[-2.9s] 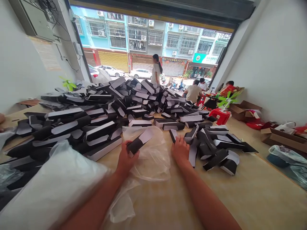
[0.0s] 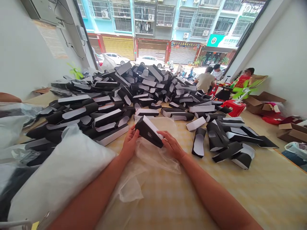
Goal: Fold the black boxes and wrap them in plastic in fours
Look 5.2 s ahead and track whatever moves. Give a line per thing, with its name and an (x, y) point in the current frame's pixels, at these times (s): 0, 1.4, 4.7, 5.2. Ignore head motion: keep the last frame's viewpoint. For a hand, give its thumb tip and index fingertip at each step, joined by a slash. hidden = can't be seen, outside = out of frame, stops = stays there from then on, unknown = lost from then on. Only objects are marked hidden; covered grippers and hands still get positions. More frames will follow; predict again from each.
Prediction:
black and white folded box: (145, 130) (155, 123) hidden (146, 129)
black and white folded box: (151, 132) (158, 120) hidden (147, 130)
clear plastic bag: (156, 153) (158, 147) (167, 141) (167, 140)
left hand: (139, 129)/(139, 125) (139, 137)/(140, 134) (158, 180)/(167, 161) (146, 144)/(154, 140)
right hand: (163, 139)/(156, 132) (164, 132)/(164, 122) unknown

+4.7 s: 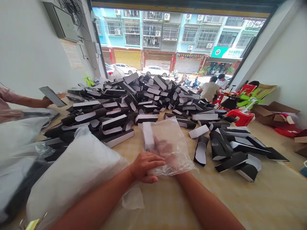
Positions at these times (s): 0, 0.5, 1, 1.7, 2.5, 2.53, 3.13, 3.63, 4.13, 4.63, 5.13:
black and white folded box: hidden (150, 134) (149, 134) (144, 131) stops
black and white folded box: hidden hidden hidden hidden hidden hidden hidden hidden hidden (174, 121) (173, 115)
left hand: (158, 183)/(168, 165) (148, 148)/(156, 145) (150, 147)/(155, 151) (154, 148)/(154, 150) (158, 157)/(160, 160) (158, 157)/(160, 160) (160, 161)/(159, 164) (160, 159)/(158, 163) stops

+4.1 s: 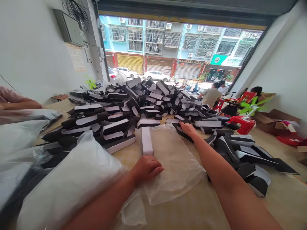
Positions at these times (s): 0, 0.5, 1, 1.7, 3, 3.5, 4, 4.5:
black and white folded box: hidden (176, 127) (175, 120) (156, 147) (160, 143) (161, 142) (161, 140) (158, 141)
black and white folded box: hidden hidden (178, 121) (162, 150) (169, 161) (163, 159) (160, 155) (161, 148)
left hand: (163, 168)/(161, 171) (163, 167)/(161, 171) (163, 167)/(161, 171) (158, 160)/(154, 140) (158, 156)/(156, 141) (158, 155)/(154, 141) (155, 152)/(154, 140) (145, 144)/(149, 140)

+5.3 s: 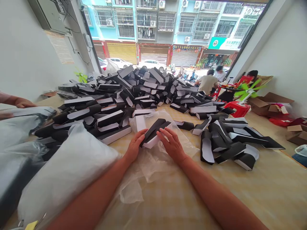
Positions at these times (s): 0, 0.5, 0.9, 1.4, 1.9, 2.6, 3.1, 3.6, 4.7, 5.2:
black and white folded box: (157, 135) (158, 136) (158, 135) (158, 135) (160, 132) (163, 131) (160, 129) (159, 129) (155, 129) (154, 131)
left hand: (144, 134)/(148, 130) (144, 134)/(148, 131) (144, 134)/(147, 130) (146, 136)/(148, 131) (150, 141)/(148, 129) (156, 147)/(151, 131) (154, 144)/(150, 129) (153, 143)/(149, 129) stops
right hand: (163, 139)/(156, 133) (162, 139)/(156, 134) (162, 140)/(156, 134) (163, 140)/(156, 135) (163, 140)/(162, 134) (164, 138)/(167, 134) (159, 143)/(162, 129) (159, 143)/(161, 128) (158, 145)/(159, 127) (158, 147)/(158, 129)

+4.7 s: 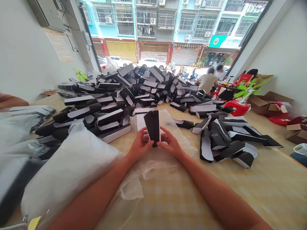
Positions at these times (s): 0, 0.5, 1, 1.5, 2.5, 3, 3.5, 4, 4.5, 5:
clear plastic bag: (161, 155) (161, 155) (161, 155) (161, 155) (161, 155) (161, 155) (161, 155) (161, 155) (161, 155) (158, 148)
black and white folded box: (150, 127) (149, 129) (149, 129) (150, 130) (148, 132) (147, 134) (147, 134) (147, 134) (158, 125) (163, 120)
black and white folded box: (155, 127) (154, 129) (154, 129) (154, 130) (152, 132) (151, 133) (151, 133) (151, 134) (164, 124) (168, 120)
left hand: (153, 141)/(148, 128) (152, 140)/(146, 127) (152, 140)/(146, 128) (153, 140)/(147, 128) (148, 135)/(146, 130) (148, 135)/(145, 131) (148, 135)/(145, 131) (148, 136)/(145, 131) (153, 143)/(149, 130) (160, 159)/(159, 162)
right hand: (157, 144)/(159, 126) (158, 145)/(158, 128) (158, 145)/(157, 128) (157, 145)/(157, 128) (155, 147)/(154, 130) (155, 147)/(154, 131) (155, 148)/(154, 131) (155, 148)/(154, 131) (162, 137)/(166, 124) (166, 132)/(170, 119)

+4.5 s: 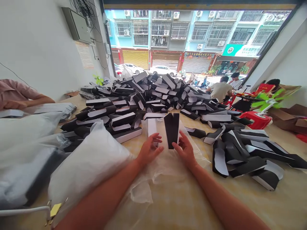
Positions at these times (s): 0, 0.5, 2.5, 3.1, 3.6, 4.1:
clear plastic bag: (169, 155) (173, 153) (176, 144) (182, 151) (176, 155) (176, 155)
black and white folded box: (169, 130) (175, 126) hidden (160, 134) stops
black and white folded box: (175, 130) (180, 126) hidden (161, 134) stops
left hand: (164, 147)/(160, 135) (170, 165)/(169, 168) (169, 157)/(174, 149) (174, 167)/(176, 164) (173, 169)/(170, 168) (174, 168)/(176, 161)
right hand: (173, 143)/(177, 130) (177, 138)/(182, 125) unknown

